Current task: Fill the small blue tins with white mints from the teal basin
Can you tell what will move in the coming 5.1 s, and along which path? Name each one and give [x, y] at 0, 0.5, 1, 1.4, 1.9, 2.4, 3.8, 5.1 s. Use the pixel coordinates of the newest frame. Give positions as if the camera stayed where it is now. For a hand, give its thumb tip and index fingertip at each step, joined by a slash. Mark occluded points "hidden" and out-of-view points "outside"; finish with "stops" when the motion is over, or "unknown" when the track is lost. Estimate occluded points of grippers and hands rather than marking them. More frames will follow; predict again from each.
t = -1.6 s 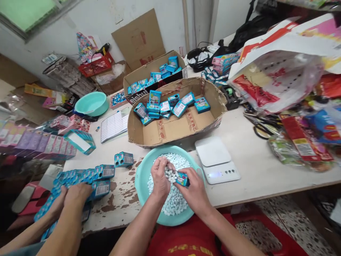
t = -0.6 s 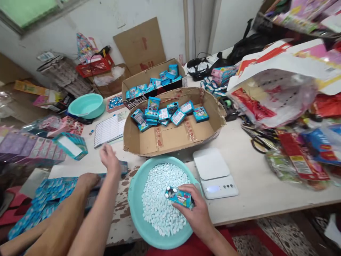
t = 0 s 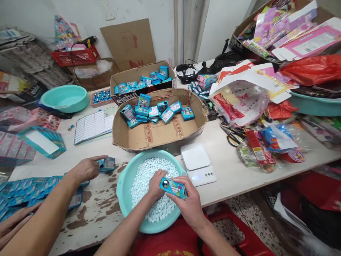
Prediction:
small blue mint tin: [173, 188] [169, 185] [167, 182] [168, 185] [168, 185] [167, 184] [201, 151] [201, 151]
small blue mint tin: [167, 115] [167, 115] [167, 115] [167, 115] [167, 115] [167, 115] [173, 114] [184, 207]
handful of white mints: hidden [147, 175] [155, 173] [155, 176] [156, 175] [156, 176] hidden [152, 181]
left hand: [168, 178]/[169, 176] [150, 165]/[149, 167] [150, 159]/[151, 163] [150, 157]/[153, 169] [151, 159]/[155, 169] [153, 160]/[156, 169] [175, 120]/[167, 109] [153, 169]/[156, 171]
right hand: [169, 191]/[173, 182] [166, 188]/[169, 180] [162, 185]/[163, 176] [164, 187]/[165, 178] [164, 187]/[165, 179] [161, 187]/[164, 177] [204, 153]/[215, 146] [181, 202]/[183, 187]

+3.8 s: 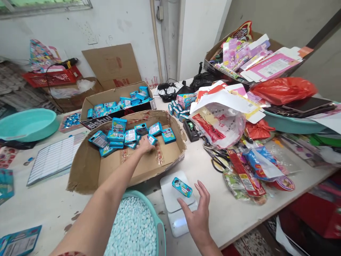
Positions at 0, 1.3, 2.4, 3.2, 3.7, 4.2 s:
small blue mint tin: [151, 140] outside outside outside outside outside
left hand: [155, 146]/[147, 134] [122, 222]/[128, 222] outside/[151, 250] unknown
right hand: [183, 196]/[196, 184] outside outside/[172, 239] unknown

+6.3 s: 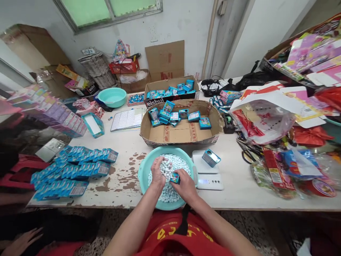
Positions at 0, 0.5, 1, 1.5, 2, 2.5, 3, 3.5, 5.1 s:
small blue mint tin: [175, 178] [169, 171] [171, 167] [176, 170] [174, 174] [172, 173] [180, 173] [179, 171] [164, 169]
handful of white mints: [166, 168] [162, 161] [164, 159] [169, 161] [171, 167] hidden hidden hidden hidden
left hand: [163, 157]/[162, 157] [162, 150]/[159, 153] [163, 146]/[163, 152] [167, 150]/[169, 152] [168, 157]/[169, 158] [163, 160]/[166, 158] [169, 165]/[167, 162] [175, 177]/[173, 162] [167, 171]/[160, 166]
right hand: [173, 181]/[172, 174] [166, 175]/[168, 167] [167, 171]/[169, 163] [171, 174]/[173, 165] [170, 178]/[172, 170] [170, 177]/[172, 170] [177, 175]/[180, 169] [175, 174]/[178, 166] [213, 217]/outside

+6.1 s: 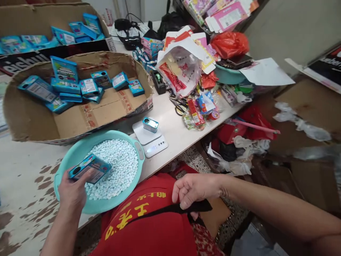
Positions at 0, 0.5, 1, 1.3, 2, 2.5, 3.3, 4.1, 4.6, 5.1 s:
small blue mint tin: [93, 170] [90, 169] [93, 169] [95, 169] [91, 170] [92, 168] [95, 165] [100, 165] [101, 167] [103, 168]
right hand: [183, 209]/[175, 201] [201, 239]/[189, 227] [203, 234]/[197, 245] [205, 229]/[189, 223] [200, 220]/[187, 218] [197, 211]/[189, 212] [195, 198]/[188, 200] unknown

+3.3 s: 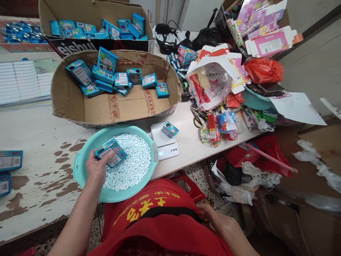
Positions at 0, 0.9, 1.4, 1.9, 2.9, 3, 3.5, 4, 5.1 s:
small blue mint tin: [170, 129] [170, 129] [170, 129] [170, 129] [170, 129] [170, 129] [140, 153] [135, 156] [168, 128]
small blue mint tin: [111, 153] [115, 154] [116, 156] [119, 159] [192, 147] stops
handful of white mints: hidden hidden hidden hidden hidden [124, 153] [106, 157] [108, 148] hidden
left hand: [114, 151]/[104, 149] [117, 153]/[108, 151] [116, 155]/[107, 153] [117, 164]/[110, 156] [132, 145]/[132, 149] [125, 143]/[127, 146] [101, 136]/[106, 148] [99, 128]/[107, 142] [148, 128]/[148, 126]

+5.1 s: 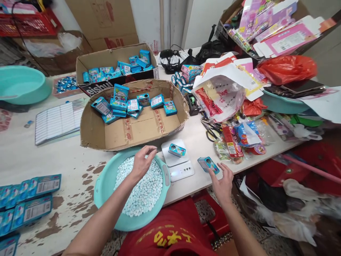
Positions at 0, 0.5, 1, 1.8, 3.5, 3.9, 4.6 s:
small blue mint tin: [177, 150] [178, 151] [152, 154] [139, 190] [41, 212] [48, 207] [48, 207]
teal basin of white mints: [132, 188] [132, 188] [132, 188] [132, 188] hidden [134, 192] [126, 199]
left hand: [157, 152]/[156, 150] [181, 157]/[182, 142] [150, 163]/[148, 151] [115, 172]/[125, 175] [59, 206]/[46, 206] [106, 183]/[102, 176] [153, 187]/[153, 181]
right hand: [210, 169]/[216, 163] [210, 174]/[217, 169] [204, 165]/[212, 164] [138, 197]/[140, 185] unknown

